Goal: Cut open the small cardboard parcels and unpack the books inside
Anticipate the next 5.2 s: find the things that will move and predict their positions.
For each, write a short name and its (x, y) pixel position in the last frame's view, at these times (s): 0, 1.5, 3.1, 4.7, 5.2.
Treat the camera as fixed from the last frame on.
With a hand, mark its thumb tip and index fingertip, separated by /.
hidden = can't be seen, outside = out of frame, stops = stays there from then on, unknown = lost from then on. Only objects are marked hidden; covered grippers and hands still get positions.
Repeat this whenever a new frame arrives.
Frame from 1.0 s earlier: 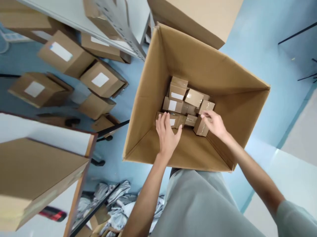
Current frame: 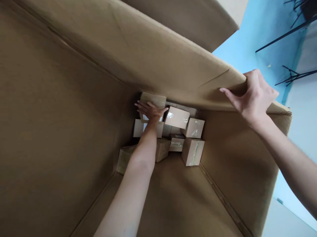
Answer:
small taped parcel with white label: (127, 159) hidden (134, 160) hidden hidden

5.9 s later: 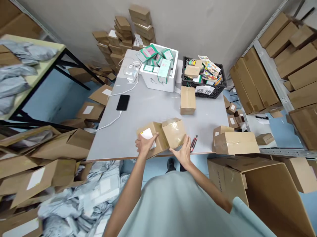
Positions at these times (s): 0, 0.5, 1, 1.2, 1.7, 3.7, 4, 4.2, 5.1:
small taped parcel with white label: (151, 138) (156, 140) (153, 141) (151, 139) (147, 133) stops
small parcel with yellow tape: (174, 133) (172, 129) (173, 139) (170, 138) (166, 137) stops
brown parcel with shiny tape: (222, 133) (222, 133) (222, 133) (222, 133) (222, 133) (226, 139) (223, 138) (225, 136) (173, 99)
left hand: (158, 134)/(143, 135) (159, 134)/(159, 133) (155, 147)/(144, 143) (151, 145)/(140, 139) (146, 141)/(136, 134) (209, 129)/(206, 125) (225, 146)/(222, 140) (223, 145)/(221, 137) (166, 107)/(166, 101)
right hand: (171, 148)/(187, 135) (181, 126)/(182, 124) (184, 149)/(182, 141) (182, 150)/(179, 145) (175, 138)/(174, 135) (220, 126)/(222, 123) (228, 143)/(227, 143) (230, 141)/(232, 139) (179, 102)/(182, 100)

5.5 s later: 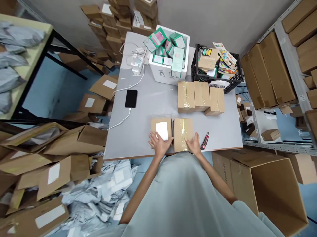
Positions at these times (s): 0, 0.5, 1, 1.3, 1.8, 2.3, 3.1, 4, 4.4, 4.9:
small taped parcel with white label: (161, 131) (160, 130) (190, 132) (227, 126) (223, 118) (215, 119) (195, 128) (175, 135) (176, 136) (175, 132)
small parcel with yellow tape: (183, 134) (181, 133) (206, 135) (240, 133) (230, 106) (229, 100) stops
left hand: (171, 137)/(155, 130) (158, 137)/(152, 129) (191, 137)/(187, 125) (227, 129)/(220, 119) (227, 121)/(220, 117) (217, 122)/(212, 121) (196, 138)/(187, 130) (164, 131)/(164, 127) (168, 141)/(165, 132) (165, 138)/(164, 133)
right hand: (185, 139)/(196, 131) (172, 137)/(188, 127) (200, 137)/(215, 130) (234, 132)/(247, 127) (227, 105)/(236, 101) (227, 100)/(232, 97) (198, 143)/(207, 126) (186, 147)/(185, 131) (186, 145)/(189, 137) (186, 137)/(187, 133)

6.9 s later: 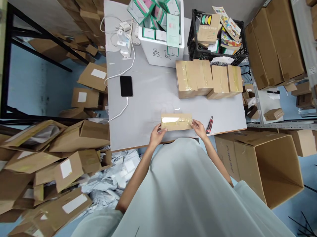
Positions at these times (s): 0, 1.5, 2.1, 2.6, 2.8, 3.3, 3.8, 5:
small taped parcel with white label: (176, 122) (179, 123) (176, 118) (177, 121) (178, 121) (181, 120) (179, 126) (179, 115)
left hand: (167, 129)/(163, 123) (170, 134)/(166, 127) (164, 123)/(162, 119) (170, 129)/(165, 121) (170, 131)/(164, 122) (165, 123)/(163, 118) (168, 128)/(166, 124) (165, 119)/(162, 115)
right hand: (191, 123)/(191, 120) (199, 125)/(191, 127) (189, 120)/(190, 113) (187, 126)/(188, 120) (187, 128)/(190, 121) (195, 119)/(195, 113) (190, 125)/(189, 123) (194, 121)/(193, 120)

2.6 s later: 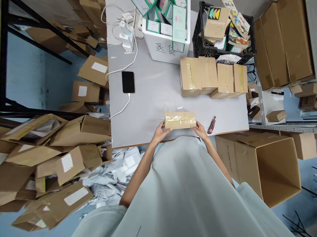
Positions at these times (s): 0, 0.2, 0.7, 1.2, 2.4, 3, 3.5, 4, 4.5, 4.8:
small taped parcel with white label: (180, 120) (181, 120) (184, 120) (182, 126) (182, 115) (182, 124) (181, 122) (185, 122) stops
red and black utility knife: (212, 125) (212, 125) (212, 125) (212, 125) (212, 125) (213, 123) (191, 122) (181, 123) (175, 124) (182, 123)
left hand: (172, 128)/(167, 120) (172, 130)/(167, 120) (168, 122)/(166, 117) (171, 127)/(168, 123) (169, 118)/(165, 114) (170, 129)/(166, 120) (173, 128)/(171, 119) (176, 128)/(174, 119) stops
right hand: (190, 126)/(191, 119) (190, 127)/(193, 120) (199, 119)/(199, 113) (193, 125)/(192, 123) (198, 121)/(196, 120) (210, 125)/(214, 124) (190, 125)/(191, 122) (183, 123)/(182, 122) (179, 125)/(180, 124) (187, 124)/(185, 123)

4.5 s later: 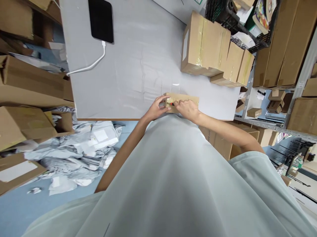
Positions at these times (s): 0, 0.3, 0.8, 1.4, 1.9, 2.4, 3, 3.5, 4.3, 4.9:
small taped parcel with white label: (181, 103) (183, 104) (186, 106) (190, 106) (192, 105) (203, 102) stops
red and black utility knife: (174, 104) (181, 105) (207, 110) (213, 116) (216, 113) (223, 109) (207, 110) (200, 109) stops
left hand: (171, 109)/(169, 98) (173, 109)/(171, 99) (176, 110)/(173, 100) (189, 110)/(192, 98) (194, 107)/(199, 97) (196, 107)/(197, 95) (197, 100)/(193, 97) (194, 98)/(192, 96) stops
right hand: (177, 106)/(177, 104) (185, 106)/(183, 105) (209, 111)/(207, 110) (211, 117)/(209, 116) (210, 114)/(206, 112) (217, 110)/(212, 106) (203, 113)/(200, 107) (200, 113)/(197, 106) (201, 112)/(199, 104) (199, 114)/(198, 108)

